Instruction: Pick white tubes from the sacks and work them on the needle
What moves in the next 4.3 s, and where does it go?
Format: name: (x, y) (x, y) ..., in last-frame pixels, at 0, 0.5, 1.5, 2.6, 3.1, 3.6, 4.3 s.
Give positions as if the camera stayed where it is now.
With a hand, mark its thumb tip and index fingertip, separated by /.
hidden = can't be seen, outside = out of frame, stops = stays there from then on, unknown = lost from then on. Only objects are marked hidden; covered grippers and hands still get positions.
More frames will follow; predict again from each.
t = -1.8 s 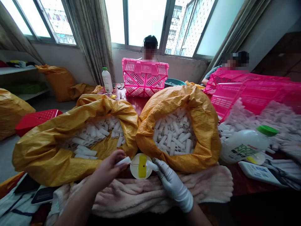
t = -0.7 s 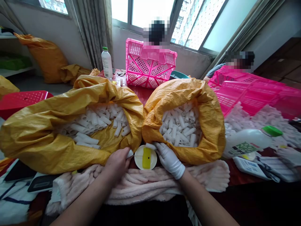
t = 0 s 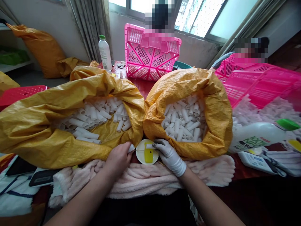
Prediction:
white plastic tube: (131, 148) (131, 148) (138, 153) hidden hidden hidden hidden
white plastic tube: hidden hidden hidden hidden (129, 130) (132, 149) (134, 146)
white plastic tube: hidden hidden hidden hidden hidden (154, 148) (151, 142)
left hand: (131, 150)/(131, 148) (132, 150)/(131, 147) (141, 156)/(140, 151) (122, 130)/(123, 128) (132, 128)/(130, 130) (131, 151)/(131, 151) (133, 148)/(132, 149)
right hand: (156, 149)/(150, 146) (158, 149)/(153, 144) (155, 153)/(154, 148) (226, 221)/(226, 225) (183, 130)/(177, 128) (158, 150)/(153, 143) (154, 143)/(149, 140)

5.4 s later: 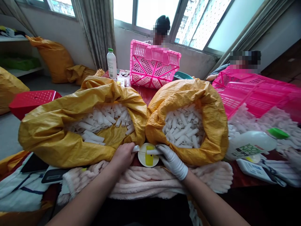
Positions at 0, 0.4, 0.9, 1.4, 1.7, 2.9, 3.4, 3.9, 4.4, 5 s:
white plastic tube: (135, 149) (135, 148) (142, 154) (148, 159) (153, 172) hidden hidden hidden hidden hidden
white plastic tube: hidden hidden hidden hidden hidden hidden (154, 143) (151, 150) (151, 156) (154, 150)
left hand: (137, 150)/(134, 151) (136, 149)/(135, 148) (145, 158)/(141, 157) (149, 163)/(145, 162) (155, 176)/(150, 174) (134, 148)/(134, 148) (138, 150)/(135, 151) (138, 149)/(135, 150) (138, 149)/(135, 151) (139, 149)/(137, 149)
right hand: (159, 154)/(153, 149) (159, 155)/(155, 152) (162, 152)/(161, 145) (160, 154)/(155, 151) (154, 156)/(154, 165) (176, 125)/(176, 123) (159, 148)/(154, 143) (158, 151)/(152, 148) (159, 157)/(152, 154) (161, 152)/(161, 146)

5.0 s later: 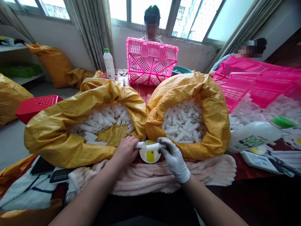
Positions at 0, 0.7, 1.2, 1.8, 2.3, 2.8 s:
white plastic tube: (139, 145) (156, 169) hidden hidden hidden hidden
white plastic tube: hidden hidden hidden (134, 139) (137, 146) (139, 145)
white plastic tube: hidden hidden hidden hidden (155, 141) (153, 151)
left hand: (139, 147)/(138, 147) (157, 180)/(155, 173) (104, 134)/(100, 136) (135, 144)/(131, 135) (134, 149)/(136, 147) (135, 148)/(135, 148)
right hand: (161, 149)/(160, 142) (166, 163)/(163, 165) (221, 187)/(218, 189) (171, 127)/(170, 124) (157, 143)/(153, 139) (159, 151)/(153, 150)

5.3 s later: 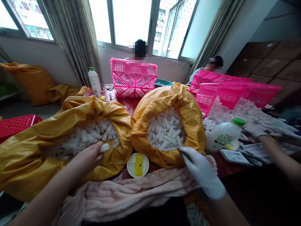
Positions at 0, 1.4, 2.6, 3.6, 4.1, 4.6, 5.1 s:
white plastic tube: (104, 148) (122, 160) (133, 174) hidden hidden hidden hidden
white plastic tube: (180, 145) (138, 166) hidden hidden hidden hidden hidden
white plastic tube: hidden hidden hidden (107, 156) (123, 163) (125, 161) (125, 161)
white plastic tube: hidden hidden hidden hidden (141, 157) (139, 159) (137, 167)
left hand: (102, 155)/(103, 154) (125, 162)/(121, 164) (138, 179)/(134, 178) (102, 159)/(105, 158) (125, 164)/(123, 165) stops
right hand: (182, 156)/(176, 149) (146, 167)/(139, 165) (137, 161)/(137, 170) (158, 143)/(160, 145) (148, 154)/(147, 149) (145, 162)/(139, 158) (145, 170)/(137, 167)

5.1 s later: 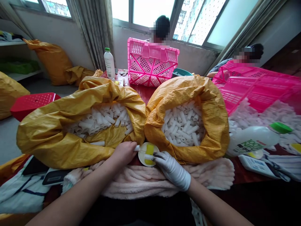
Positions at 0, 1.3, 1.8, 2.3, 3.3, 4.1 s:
white plastic tube: (137, 148) (152, 189) hidden hidden hidden hidden
white plastic tube: (97, 144) (97, 144) (101, 142) (135, 144) stops
white plastic tube: hidden hidden hidden hidden (151, 150) (147, 162)
left hand: (137, 150)/(134, 150) (158, 204)/(155, 199) (100, 143)/(96, 145) (133, 147)/(132, 146) (138, 148)/(134, 148) (138, 148)/(133, 148)
right hand: (157, 161)/(150, 156) (157, 181)/(156, 185) unknown

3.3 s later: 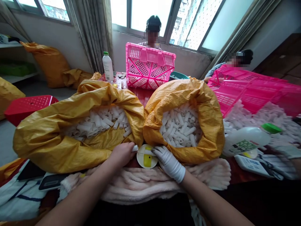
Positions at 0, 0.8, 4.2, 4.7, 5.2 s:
white plastic tube: (150, 153) (146, 164) hidden hidden hidden
white plastic tube: hidden hidden (151, 147) (149, 154) (145, 163)
right hand: (157, 156)/(150, 151) (153, 167)/(148, 165) (156, 148)/(150, 143) (156, 156)/(149, 153) (152, 172)/(147, 174)

